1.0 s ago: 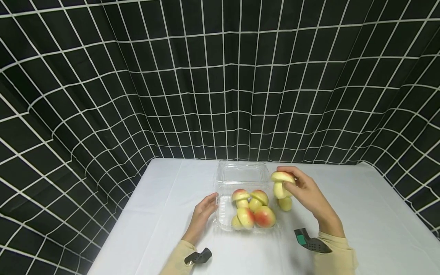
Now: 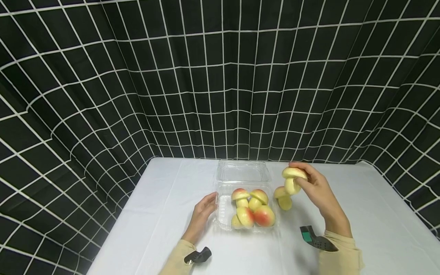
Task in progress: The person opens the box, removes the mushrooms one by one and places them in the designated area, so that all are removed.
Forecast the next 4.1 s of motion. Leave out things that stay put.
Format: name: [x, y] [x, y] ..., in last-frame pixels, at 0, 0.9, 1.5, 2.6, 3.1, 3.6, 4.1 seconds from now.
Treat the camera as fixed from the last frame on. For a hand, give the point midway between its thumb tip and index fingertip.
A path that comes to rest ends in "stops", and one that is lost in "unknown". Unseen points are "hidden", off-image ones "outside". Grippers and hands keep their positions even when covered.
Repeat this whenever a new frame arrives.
yellow toy mushroom with red-tipped cap: [294, 180] [298, 179] [302, 180] [306, 181] [307, 183] stops
right hand: [296, 171] [301, 170] [305, 171] [308, 172] [309, 175] [309, 177] [307, 178]

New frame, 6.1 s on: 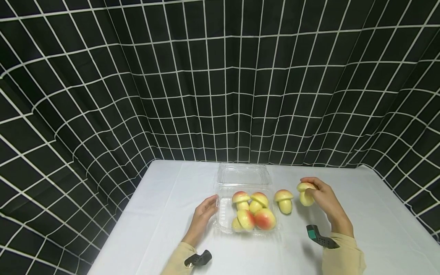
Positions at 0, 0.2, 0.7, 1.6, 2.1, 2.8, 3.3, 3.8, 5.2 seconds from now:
right hand: [308, 186] [308, 186] [308, 189] [308, 192] [307, 192] [307, 194] [306, 194] [305, 193] [306, 177]

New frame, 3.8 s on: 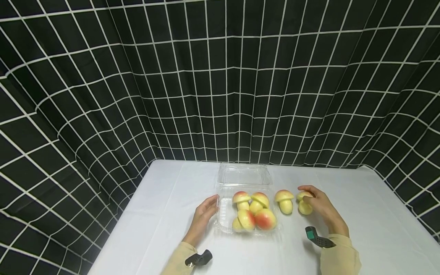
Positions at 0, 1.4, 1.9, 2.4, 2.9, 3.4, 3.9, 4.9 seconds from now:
right hand: [306, 194] [307, 177] [292, 175] [274, 179] [262, 186] [253, 193] [251, 197] [247, 208]

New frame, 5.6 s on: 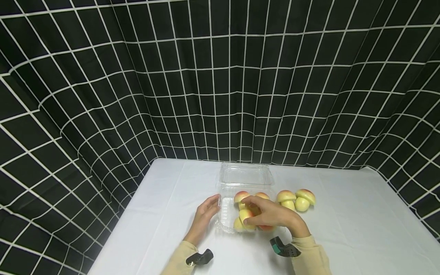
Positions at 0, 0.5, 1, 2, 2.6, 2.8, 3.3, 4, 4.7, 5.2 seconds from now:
yellow toy mushroom with red-tipped cap: [245, 220] [245, 220] [245, 220] [245, 218] [245, 216] [244, 215] [246, 211] [248, 202] [251, 196] [252, 195]
right hand: [248, 212] [246, 215] [245, 217] [247, 215] [248, 212] [247, 212] [248, 208] [251, 199] [252, 193] [253, 192]

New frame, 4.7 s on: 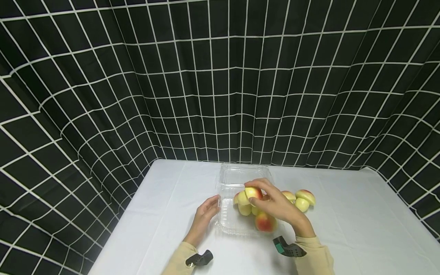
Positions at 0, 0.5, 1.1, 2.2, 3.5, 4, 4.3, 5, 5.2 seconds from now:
yellow toy mushroom with red-tipped cap: [251, 196] [251, 195] [254, 190] [260, 188] [269, 185] [273, 184] [275, 183] [282, 182] [285, 182]
right hand: [252, 194] [252, 193] [256, 191] [261, 184] [268, 182] [272, 181] [274, 180] [282, 178] [284, 177]

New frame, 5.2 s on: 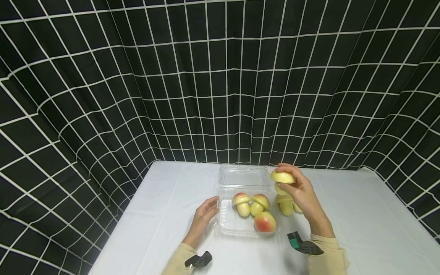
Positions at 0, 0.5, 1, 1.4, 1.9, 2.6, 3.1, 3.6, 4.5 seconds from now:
yellow toy mushroom with red-tipped cap: [283, 182] [285, 181] [285, 180] [285, 184] [301, 184] [317, 183] [323, 184] [325, 187] [325, 193]
right hand: [282, 177] [284, 176] [283, 174] [285, 179] [299, 178] [315, 176] [322, 177] [323, 178] [324, 184]

